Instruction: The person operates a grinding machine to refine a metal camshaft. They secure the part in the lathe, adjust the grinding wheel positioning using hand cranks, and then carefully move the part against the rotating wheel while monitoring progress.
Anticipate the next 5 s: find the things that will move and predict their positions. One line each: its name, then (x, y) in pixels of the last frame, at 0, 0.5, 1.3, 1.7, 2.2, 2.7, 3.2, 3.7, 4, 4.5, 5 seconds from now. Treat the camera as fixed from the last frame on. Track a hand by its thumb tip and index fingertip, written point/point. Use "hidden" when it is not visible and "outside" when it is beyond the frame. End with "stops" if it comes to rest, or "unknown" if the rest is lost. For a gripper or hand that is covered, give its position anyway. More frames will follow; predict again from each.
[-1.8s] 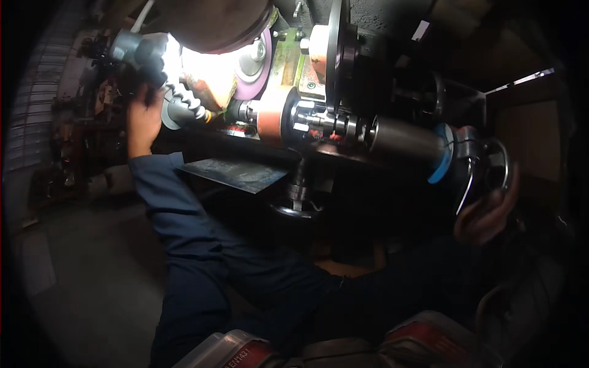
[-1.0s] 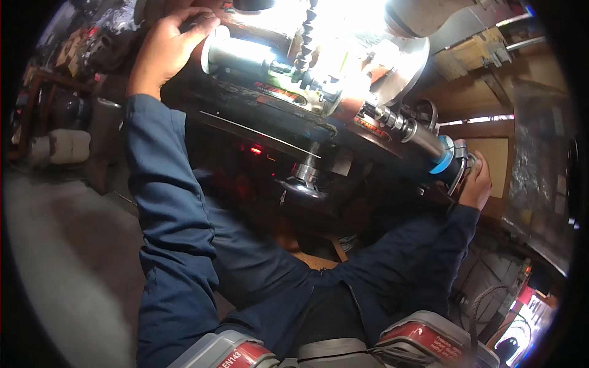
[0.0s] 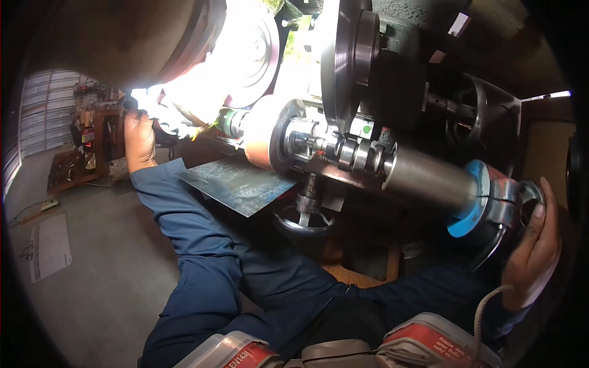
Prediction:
camshaft with orange collar in its holding fixture: (274, 132) (274, 133) (315, 134) (337, 133) (371, 139) (379, 143) (411, 146) (385, 145) (366, 141) (308, 140) (300, 139)
chrome spindle handwheel: (528, 208) (525, 208) (532, 205) (541, 222) (553, 220) (552, 218) hidden hidden hidden (525, 218) (521, 207)
left hand: (148, 107)/(149, 100) (150, 109)/(151, 98) (166, 111)/(164, 98) (159, 113)/(158, 105) (155, 117)/(152, 109) (164, 114)/(158, 104) (166, 113)/(159, 101) (166, 109)/(158, 96) (170, 107)/(165, 95) (172, 100)/(170, 97) (171, 97)/(173, 99)
right hand: (544, 207)/(543, 179) (542, 185)/(538, 174) (540, 196)/(544, 175) (549, 204)/(549, 185) (560, 201)/(558, 191) (550, 182)/(547, 188) (543, 183)/(543, 186) (541, 180)/(539, 186) (548, 184)/(548, 187) (540, 224)/(547, 204) (534, 174)/(537, 168)

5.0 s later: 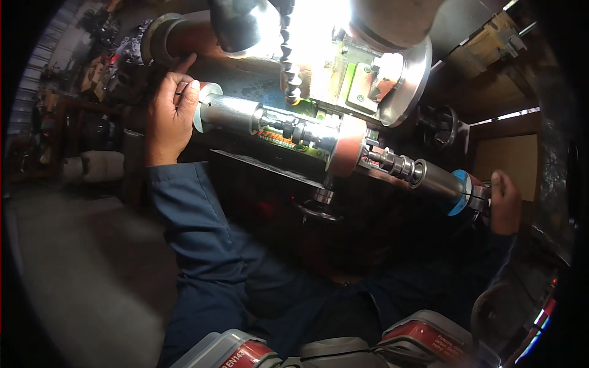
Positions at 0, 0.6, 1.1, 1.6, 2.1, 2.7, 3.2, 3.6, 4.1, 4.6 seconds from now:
camshaft with orange collar in its holding fixture: (346, 146) (343, 147) (348, 148) (351, 148) (306, 141) (288, 150) (312, 125) (328, 125) stops
left hand: (195, 83)/(193, 86) (187, 79)/(186, 65) (182, 79)/(179, 77) (177, 82)/(171, 73) (324, 219)/(310, 194) (336, 237)/(320, 185) (334, 228)/(323, 192) (324, 224)/(315, 192) (315, 221)/(315, 190) (186, 172)/(186, 161)
right hand: (496, 174)/(498, 171) (492, 220)/(505, 206) (495, 217)/(504, 201) (498, 215)/(506, 198) (496, 217)/(504, 200) (492, 229)/(508, 219) (494, 217)/(509, 206) (496, 217)/(511, 203) (497, 216)/(512, 201) (503, 200)/(510, 184)

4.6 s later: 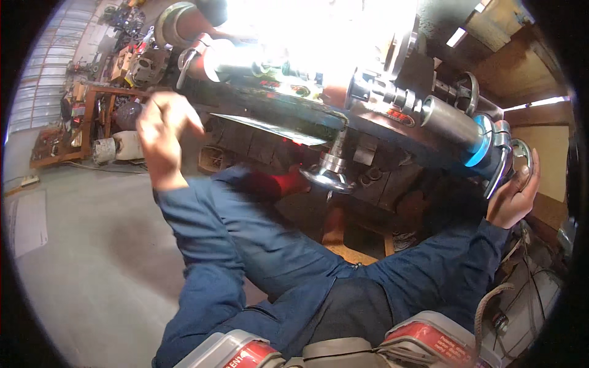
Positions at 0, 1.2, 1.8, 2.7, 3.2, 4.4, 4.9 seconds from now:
camshaft with orange collar in its holding fixture: (341, 85) (359, 86) (350, 85) (350, 84) (361, 82) (360, 84) (375, 79)
chrome spindle handwheel: (520, 166) (525, 178) (522, 166) (526, 166) (521, 170) (523, 166) (528, 177)
left hand: (193, 107)/(196, 102) (212, 33)/(209, 20) (212, 34)/(206, 15) (211, 34)/(209, 26) (215, 34)/(213, 28) (207, 30)/(200, 15) (214, 30)/(204, 20)
right hand: (529, 166)/(535, 152) (522, 135)/(514, 136) (530, 145)/(525, 136) (536, 156)/(534, 143) (531, 140)/(524, 135) (532, 142)/(525, 134) (522, 130)/(516, 141)

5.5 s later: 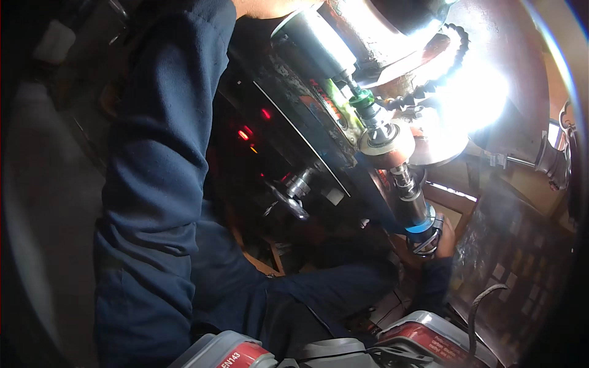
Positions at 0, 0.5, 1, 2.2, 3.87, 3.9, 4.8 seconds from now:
camshaft with orange collar in its holding fixture: (387, 144) (390, 147) (394, 151) (397, 156) (342, 124) (342, 124) (326, 87)
chrome spindle handwheel: (429, 244) (431, 247) (431, 247) (433, 252) (430, 233) (430, 232) (422, 231)
chrome feed handwheel with crank handle: (288, 200) (288, 200) (288, 200) (288, 200) (296, 205) stops
left hand: outside outside outside outside (301, 229)/(296, 177) (300, 227)/(298, 177) (297, 218)/(301, 181)
right hand: (438, 220)/(431, 215) (442, 241)/(446, 233) (441, 220)/(433, 220) (435, 216)/(429, 221) (440, 232)/(439, 221) (439, 232)/(438, 220) (437, 221)/(436, 211)

